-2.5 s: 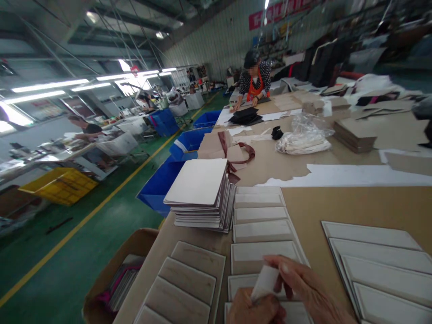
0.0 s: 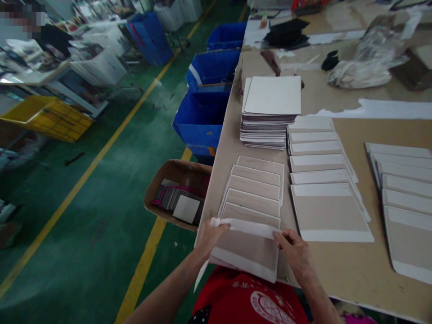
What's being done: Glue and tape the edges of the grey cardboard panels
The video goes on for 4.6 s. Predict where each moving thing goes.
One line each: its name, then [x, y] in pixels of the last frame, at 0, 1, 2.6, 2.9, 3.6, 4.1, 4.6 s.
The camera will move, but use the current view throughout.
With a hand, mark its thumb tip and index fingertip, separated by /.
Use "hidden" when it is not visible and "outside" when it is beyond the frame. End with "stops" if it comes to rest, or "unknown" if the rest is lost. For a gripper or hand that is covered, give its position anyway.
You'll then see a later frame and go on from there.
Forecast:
bunch of white tape strips: [211, 227] [218, 212] [214, 211] [220, 215] [241, 240] [259, 231] [261, 224]
white tape strip: [248, 228] [250, 218] [250, 217] [249, 217] [246, 212] stops
left hand: [229, 225]/[225, 227] [228, 211]/[223, 208] [226, 210]/[223, 207] [232, 219]/[229, 213] [259, 245]/[256, 247] [273, 231]/[271, 230] [273, 217]/[276, 226]
right hand: [275, 233]/[277, 239] [272, 224]/[274, 230] [280, 224]/[280, 224] [273, 225]/[272, 225] [255, 228]/[256, 239] [271, 217]/[273, 223] [281, 209]/[275, 216]

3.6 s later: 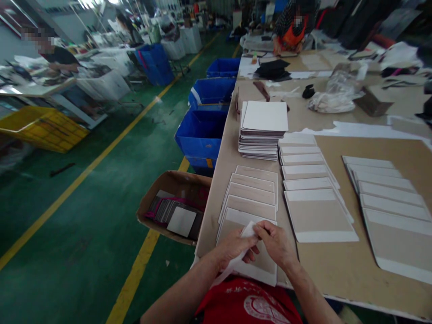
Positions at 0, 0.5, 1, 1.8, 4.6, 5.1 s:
bunch of white tape strips: [244, 238] [259, 230] [261, 224] [230, 211] hidden hidden
white tape strip: hidden hidden hidden [263, 205] [253, 198] [252, 200]
left hand: [260, 240]/[258, 244] [272, 228]/[270, 229] [272, 217]/[274, 226] [242, 215]/[236, 220] unknown
right hand: [256, 227]/[257, 237] [269, 216]/[271, 222] [277, 210]/[273, 217] [278, 210]/[275, 213] [271, 207]/[273, 212] [271, 207]/[274, 212]

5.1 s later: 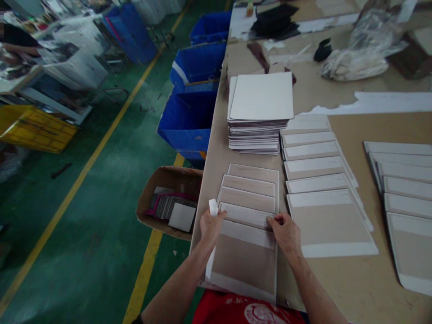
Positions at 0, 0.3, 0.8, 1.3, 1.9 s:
bunch of white tape strips: hidden [211, 206] [209, 210] [239, 231] [217, 225]
white tape strip: [246, 216] [247, 216] [245, 219] [231, 217] [231, 217]
right hand: [270, 217]/[274, 221] [277, 218]/[279, 220] [271, 219]/[275, 216] [246, 218]/[248, 223] [272, 215]/[274, 213]

